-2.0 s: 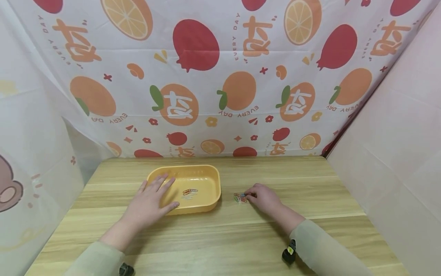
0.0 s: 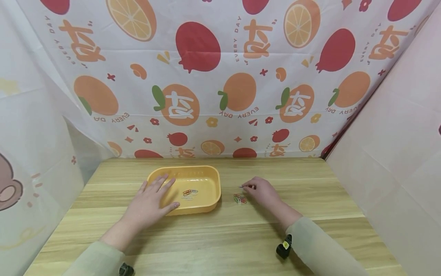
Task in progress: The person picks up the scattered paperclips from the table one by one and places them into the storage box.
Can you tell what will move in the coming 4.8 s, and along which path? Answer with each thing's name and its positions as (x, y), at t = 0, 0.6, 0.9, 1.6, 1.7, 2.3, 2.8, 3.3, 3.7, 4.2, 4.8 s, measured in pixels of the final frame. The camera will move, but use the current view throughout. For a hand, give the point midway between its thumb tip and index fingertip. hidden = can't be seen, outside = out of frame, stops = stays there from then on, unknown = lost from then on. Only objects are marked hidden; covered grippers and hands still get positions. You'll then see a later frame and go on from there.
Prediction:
blue paperclip: (242, 187) (228, 175) (212, 171) (194, 171) (191, 173) (189, 184) (192, 189) stops
right hand: (231, 188) (216, 176) (201, 173) (182, 173) (180, 176) (179, 186) (185, 189) (185, 189) (182, 186) (189, 178) (218, 181)

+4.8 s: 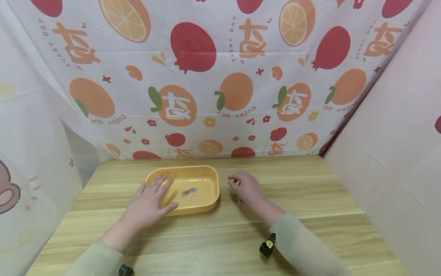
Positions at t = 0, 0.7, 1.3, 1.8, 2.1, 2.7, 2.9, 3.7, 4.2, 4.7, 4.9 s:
red paperclip: hidden (242, 199) (241, 198) (241, 198) (241, 198) (241, 197) (241, 196) (227, 182) (207, 177) (189, 176) (186, 175)
right hand: (216, 181) (231, 192) (229, 201) (230, 201) (231, 200) (231, 199) (231, 197) (215, 184) (194, 180) (176, 178) (175, 179)

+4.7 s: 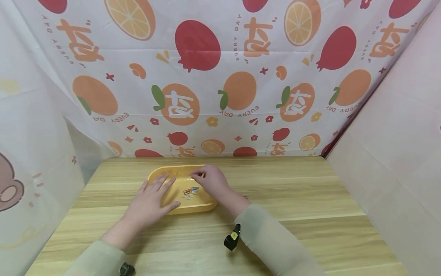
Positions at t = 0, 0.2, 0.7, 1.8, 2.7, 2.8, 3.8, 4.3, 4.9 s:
red paperclip: (191, 176) (189, 175) (187, 184) (186, 188) stops
right hand: (179, 178) (177, 178) (175, 186) (173, 191) (176, 180) (177, 179) (228, 186) (237, 193) (230, 202)

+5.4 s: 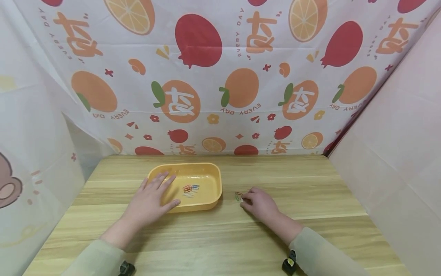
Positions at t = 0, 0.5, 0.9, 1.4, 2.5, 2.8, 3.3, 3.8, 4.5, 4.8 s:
white paperclip: (242, 199) (245, 199) (244, 198) (244, 195) (233, 180) (218, 175) (198, 170) (194, 174) (195, 183) (196, 184)
right hand: (230, 203) (235, 202) (235, 202) (235, 198) (220, 183) (205, 177) (187, 173) (182, 177) (186, 183) (186, 183)

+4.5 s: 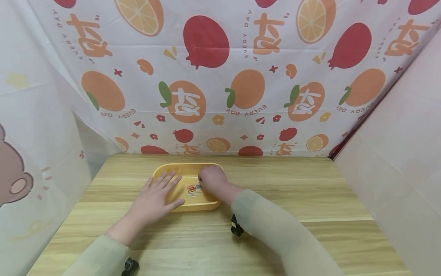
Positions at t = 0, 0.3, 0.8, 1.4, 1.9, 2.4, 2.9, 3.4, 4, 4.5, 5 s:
right hand: (191, 182) (191, 183) (190, 183) (187, 180) (196, 174) (216, 180) (236, 196) (241, 200) stops

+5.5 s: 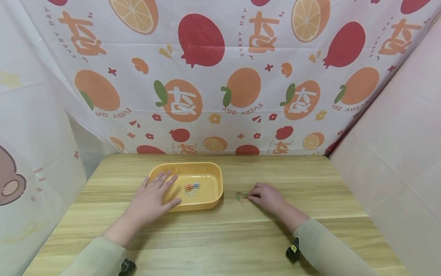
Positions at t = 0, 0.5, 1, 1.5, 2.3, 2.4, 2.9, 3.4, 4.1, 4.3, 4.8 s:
green paperclip: (245, 196) (246, 196) (247, 194) (245, 188) (217, 174) (213, 173) (202, 173) (194, 180) (187, 184) stops
right hand: (236, 199) (237, 199) (237, 195) (234, 191) (205, 175) (202, 174) (191, 175) (183, 182) (176, 187) (176, 187) (176, 182)

